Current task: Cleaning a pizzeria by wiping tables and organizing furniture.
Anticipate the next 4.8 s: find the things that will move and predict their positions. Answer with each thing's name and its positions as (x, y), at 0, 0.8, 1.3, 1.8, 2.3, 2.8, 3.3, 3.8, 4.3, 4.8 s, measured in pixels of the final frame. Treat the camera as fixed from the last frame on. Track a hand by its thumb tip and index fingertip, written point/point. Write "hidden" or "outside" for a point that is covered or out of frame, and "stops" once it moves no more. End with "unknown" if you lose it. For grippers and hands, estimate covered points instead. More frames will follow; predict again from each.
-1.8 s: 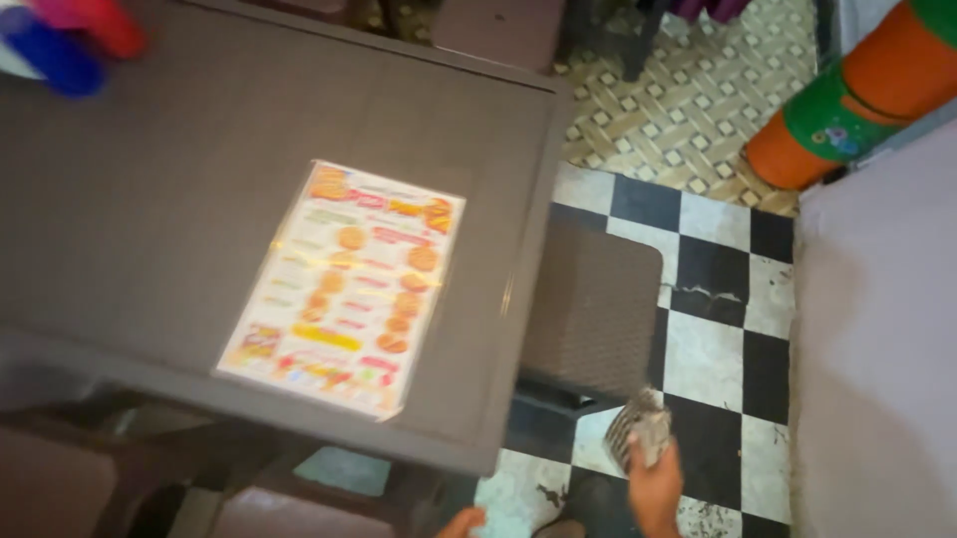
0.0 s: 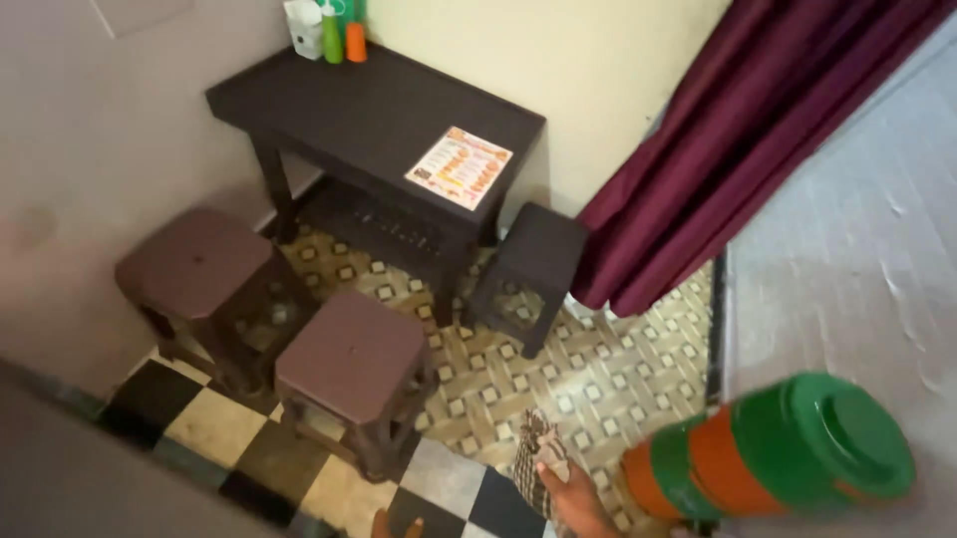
checkered cleaning cloth: (538, 460) (436, 339) (428, 342) (394, 228) (360, 112) (299, 120) (296, 126) (536, 125) (484, 107) (496, 183)
brown plastic stool: (354, 366) (340, 390) (360, 355) hidden hidden hidden hidden hidden hidden hidden
left hand: (425, 506)/(390, 483) (318, 440)/(293, 455) (358, 423)/(320, 410) (408, 240)/(396, 229) (368, 183)/(339, 170) (359, 222)/(353, 219) (370, 191)/(350, 190) (379, 179)/(351, 163) (376, 167)/(333, 159) (376, 163)/(332, 151)
right hand: (539, 457)/(544, 451) (433, 350)/(437, 348) (432, 348)/(432, 342) unknown

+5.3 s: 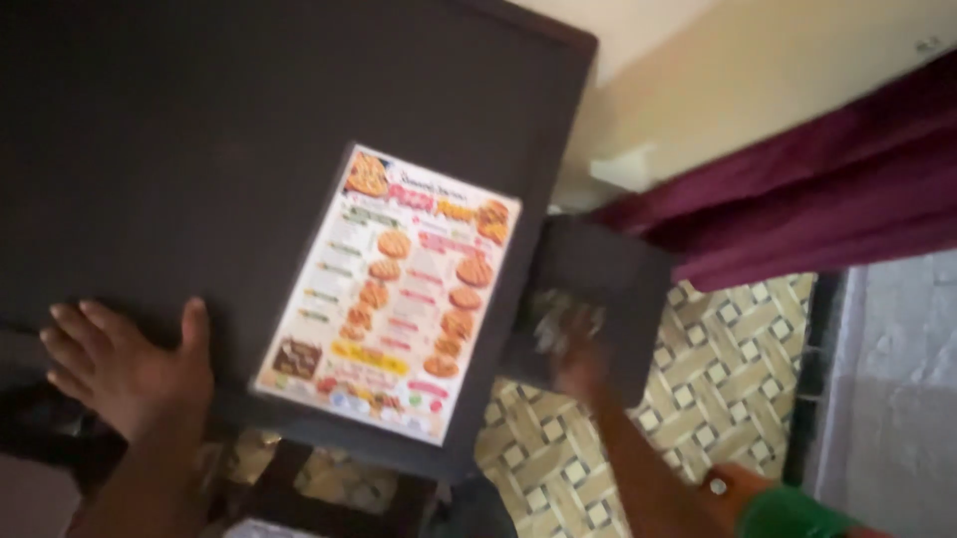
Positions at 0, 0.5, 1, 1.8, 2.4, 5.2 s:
checkered cleaning cloth: (562, 321) outside outside outside outside hidden
left hand: (193, 301)/(75, 299) (428, 460)/(403, 415) outside outside outside (721, 46)/(705, 82)
right hand: (563, 350)/(574, 318) outside outside outside outside outside

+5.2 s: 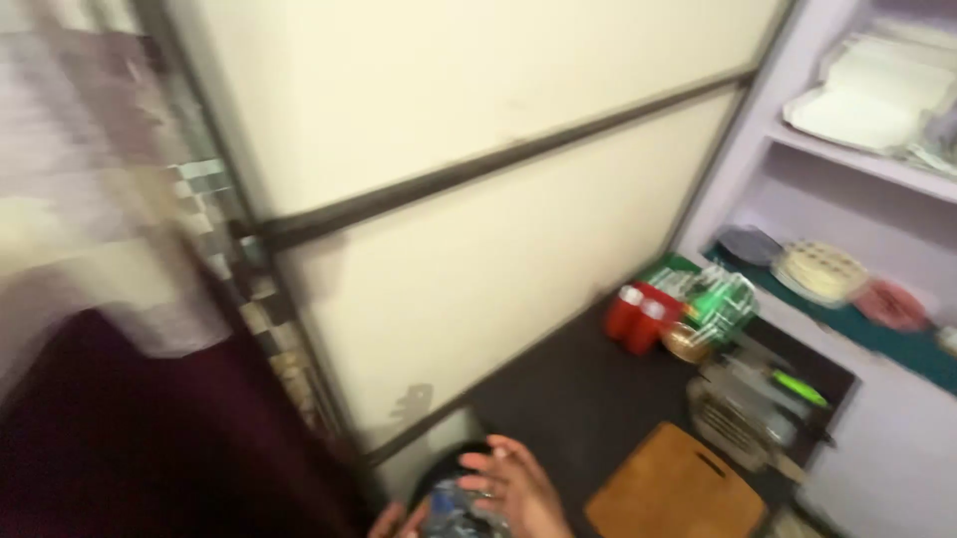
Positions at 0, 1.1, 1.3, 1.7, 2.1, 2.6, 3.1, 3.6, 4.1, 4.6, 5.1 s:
pink plastic jug: hidden (419, 111) (419, 111) (419, 111) (419, 111) (419, 111) (420, 114) (420, 138) (415, 124) (279, 181) (190, 233)
translucent white jug lid: hidden (417, 89) (417, 89) (417, 89) (417, 89) (417, 89) (415, 95) (426, 115) (423, 90) (272, 128) (176, 188)
left hand: (412, 521)/(400, 500) (161, 346)/(180, 335) (130, 331)/(145, 313) (153, 199)/(167, 208) (257, 146)/(272, 145) (344, 95)/(357, 88) (411, 99)/(415, 77) (412, 109)/(425, 97) (400, 82)/(418, 67) (269, 121)/(274, 115) (192, 162)/(176, 182)
right hand: (505, 443)/(490, 438) (104, 205)/(159, 171) (177, 189)/(226, 182) (265, 170)/(295, 177) (327, 140)/(347, 150) (381, 114)/(400, 123) (395, 118)/(412, 127) (394, 122)/(411, 131) (379, 87)/(406, 83) (275, 139)/(272, 143) (196, 186)/(159, 203)

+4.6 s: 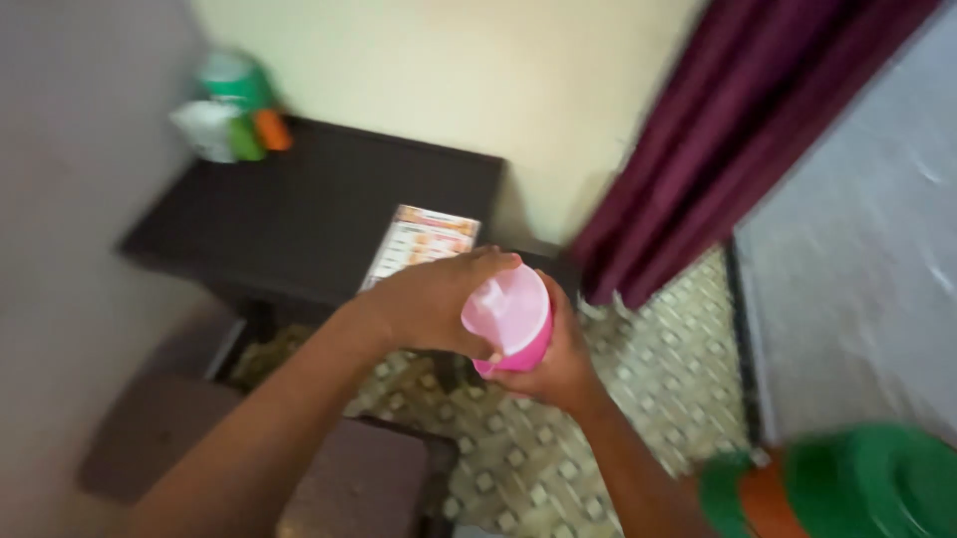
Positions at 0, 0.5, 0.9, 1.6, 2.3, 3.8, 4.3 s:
pink plastic jug: (516, 344) (653, 408) (639, 389) (638, 371) (681, 453) (704, 455) (697, 451)
translucent white jug lid: (505, 309) (680, 363) (645, 319) (391, 301) hidden hidden hidden
left hand: (486, 356)/(513, 260) (646, 402)/(686, 323) (627, 355)/(654, 271) (401, 316)/(393, 310) (698, 462)/(704, 402) (745, 456)/(758, 448) (751, 447)/(742, 437)
right hand: (484, 371)/(532, 273) (638, 418)/(709, 337) (625, 407)/(696, 359) (617, 362)/(675, 327) (693, 451)/(753, 424) (691, 441)/(729, 451) (688, 434)/(719, 445)

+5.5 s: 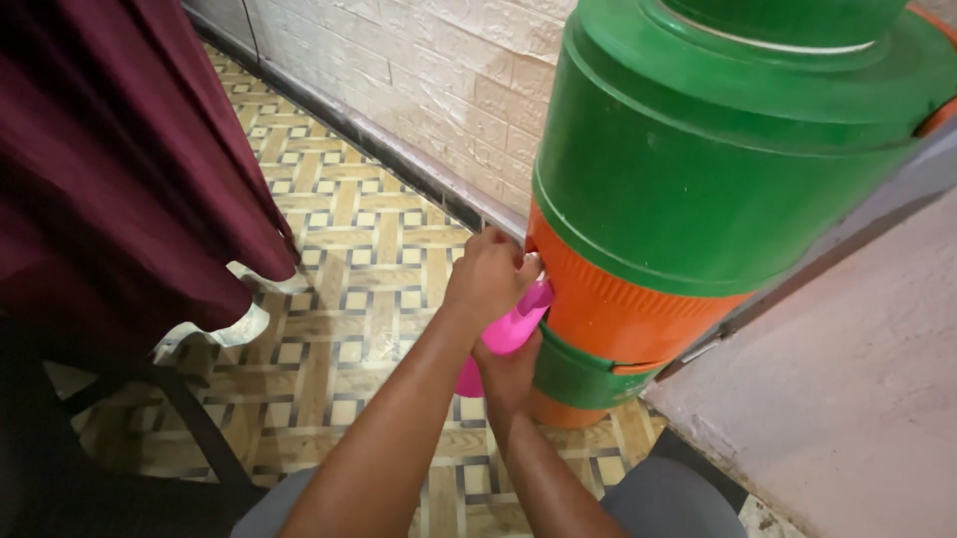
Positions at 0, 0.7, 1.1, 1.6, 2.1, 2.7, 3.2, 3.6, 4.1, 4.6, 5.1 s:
left hand: (536, 259)/(520, 267) (547, 278)/(529, 259) (547, 279)/(528, 261) (546, 277)/(525, 265) (546, 274)/(523, 262) (541, 276)/(523, 268) (538, 278)/(520, 270) (540, 277)/(521, 273) (539, 274)/(522, 270) (536, 264)/(522, 271) (522, 252)/(516, 264)
right hand: (466, 328)/(511, 294) (470, 334)/(510, 298) (467, 341)/(518, 303) (468, 344)/(519, 307) (473, 341)/(512, 304) (471, 346)/(519, 311) (469, 344)/(522, 313) (469, 346)/(520, 315) (465, 347)/(507, 307) (470, 347)/(522, 315) (470, 348)/(527, 315)

